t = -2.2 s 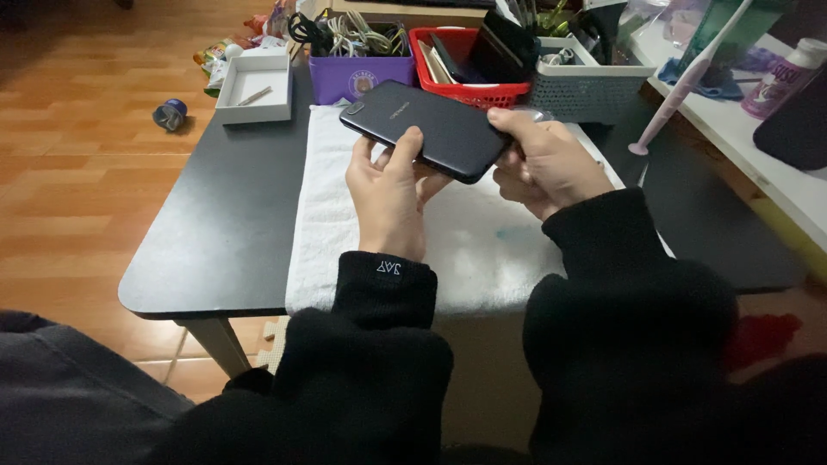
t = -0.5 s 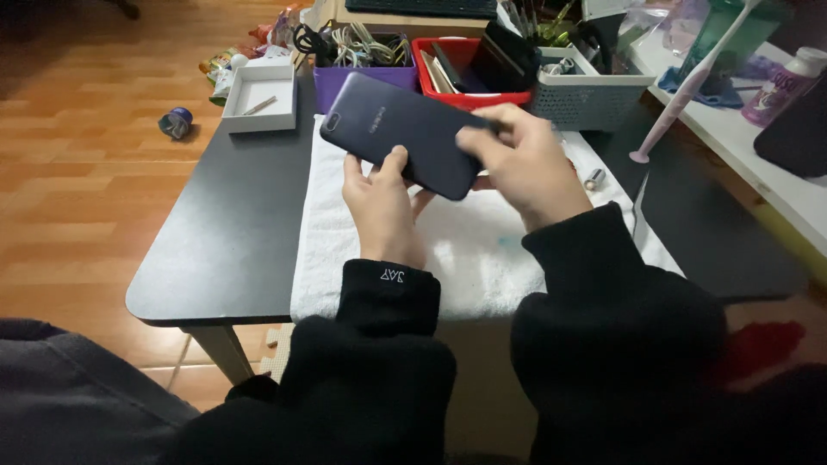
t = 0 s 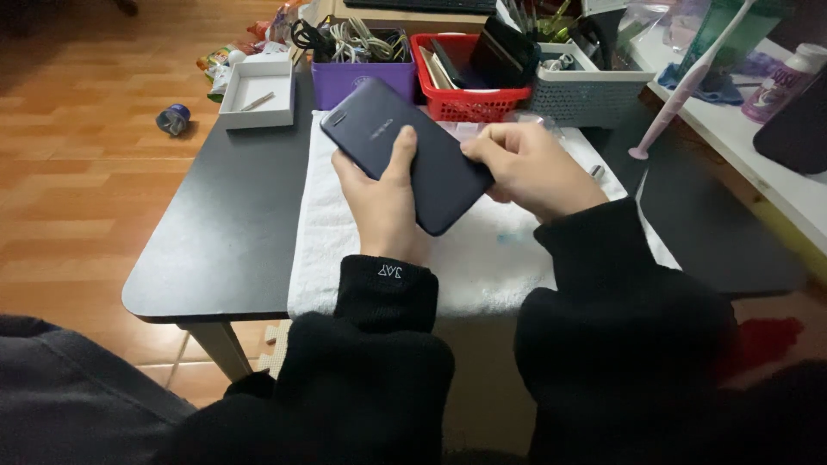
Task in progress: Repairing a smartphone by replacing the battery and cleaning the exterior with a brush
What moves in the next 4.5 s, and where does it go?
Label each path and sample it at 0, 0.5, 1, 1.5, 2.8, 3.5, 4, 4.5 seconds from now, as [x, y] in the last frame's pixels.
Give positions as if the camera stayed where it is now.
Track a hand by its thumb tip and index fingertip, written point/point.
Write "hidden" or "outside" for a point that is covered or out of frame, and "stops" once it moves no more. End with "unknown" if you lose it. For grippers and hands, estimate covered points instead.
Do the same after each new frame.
black Oppo smartphone: [408, 155] [442, 161] [466, 166] [430, 165] [432, 149] [432, 151] stops
pink and white toothbrush: [689, 80] [689, 80] [689, 80] [689, 80] [492, 148] [516, 136] [530, 135] [539, 196]
left hand: [410, 124]/[375, 135] [463, 137]/[418, 125] [495, 150]/[448, 118] [433, 99]/[439, 102] [404, 146]/[413, 138] [404, 153]/[410, 138] [401, 154]/[409, 136] [400, 159]/[406, 146]
right hand: [461, 145]/[475, 174] [472, 101]/[488, 174] [495, 88]/[500, 160] [429, 139]/[423, 173] [502, 158]/[472, 143] [536, 154]/[513, 148] [544, 144]/[528, 137] [563, 205]/[523, 202]

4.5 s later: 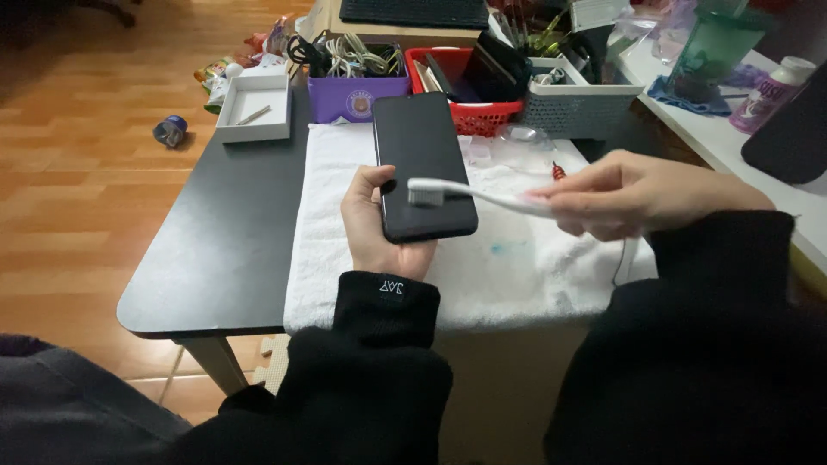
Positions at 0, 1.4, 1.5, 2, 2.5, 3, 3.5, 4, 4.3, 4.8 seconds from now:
black Oppo smartphone: [423, 165] [411, 163] [408, 163] [415, 154] [434, 159] [425, 161] [417, 158] [438, 176] [452, 177] [445, 175]
pink and white toothbrush: [532, 205] [519, 223] [516, 195] [513, 191] [529, 141] [550, 175] [559, 247] [521, 130] [499, 134] [517, 147]
left hand: [395, 168]/[401, 156] [353, 153]/[383, 157] [346, 158]/[377, 151] [384, 147]/[418, 123] [418, 127]/[427, 108] [411, 132]/[414, 146] [399, 135]/[417, 138] [423, 141]/[412, 130] [440, 157]/[433, 131] [397, 140]/[443, 128]
right hand: [556, 214]/[518, 210] [544, 231]/[500, 232] [525, 203]/[545, 246] [533, 200]/[500, 202] [550, 155]/[529, 136] [576, 193]/[535, 183] [592, 249]/[547, 246] [536, 141]/[520, 127] [506, 138]/[488, 130] [538, 160]/[516, 145]

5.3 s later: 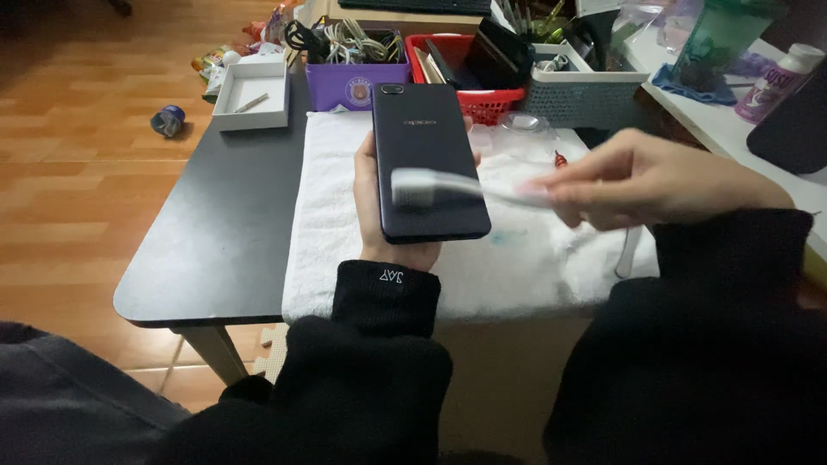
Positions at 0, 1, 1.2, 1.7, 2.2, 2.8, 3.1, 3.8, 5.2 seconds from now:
black Oppo smartphone: [428, 161] [420, 164] [416, 163] [420, 164] [432, 167] [421, 172] [428, 177] [437, 175] [426, 171]
pink and white toothbrush: [527, 194] [537, 142] [539, 190] [531, 164] [526, 125] [532, 131] [533, 120] [561, 142] [584, 184]
left hand: [386, 123]/[444, 105] [394, 133]/[444, 111] [393, 134]/[436, 108] [386, 126]/[446, 104] [397, 117]/[472, 102] [401, 119]/[480, 122] [426, 120]/[480, 145] [426, 119]/[432, 151] [392, 125]/[421, 127]
right hand: [560, 204]/[510, 195] [553, 150]/[526, 147] [561, 203]/[532, 222] [557, 178]/[525, 167] [547, 142]/[522, 126] [553, 149]/[528, 133] [555, 137]/[531, 122] [587, 153]/[555, 158] [601, 190]/[555, 186]

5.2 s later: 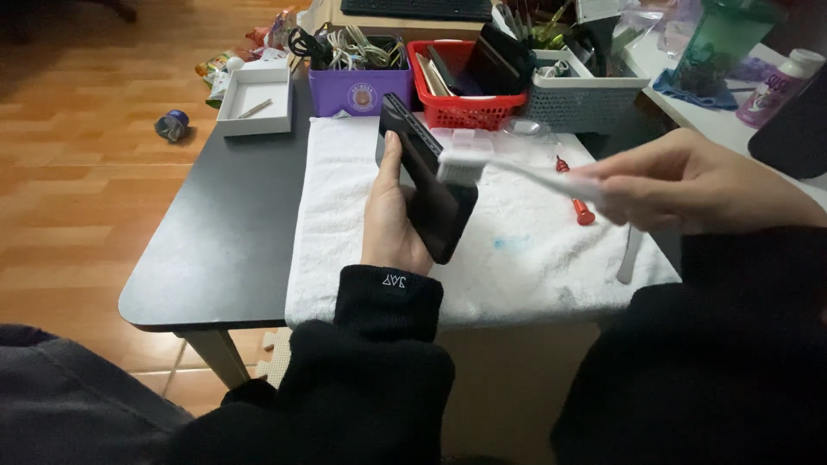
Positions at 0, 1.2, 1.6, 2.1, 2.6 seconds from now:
black Oppo smartphone: [428, 176] [430, 177] [432, 177] [419, 157] [476, 23]
pink and white toothbrush: [584, 189] [682, 79] stops
left hand: [394, 130]/[422, 132] [395, 137]/[416, 138] [396, 138]/[415, 141] [387, 141]/[416, 121] [385, 135]/[400, 124]
right hand: [602, 195]/[555, 190] [664, 98]/[669, 99] [636, 101]/[639, 121] [450, 160]/[449, 179] [496, 10]/[504, 12]

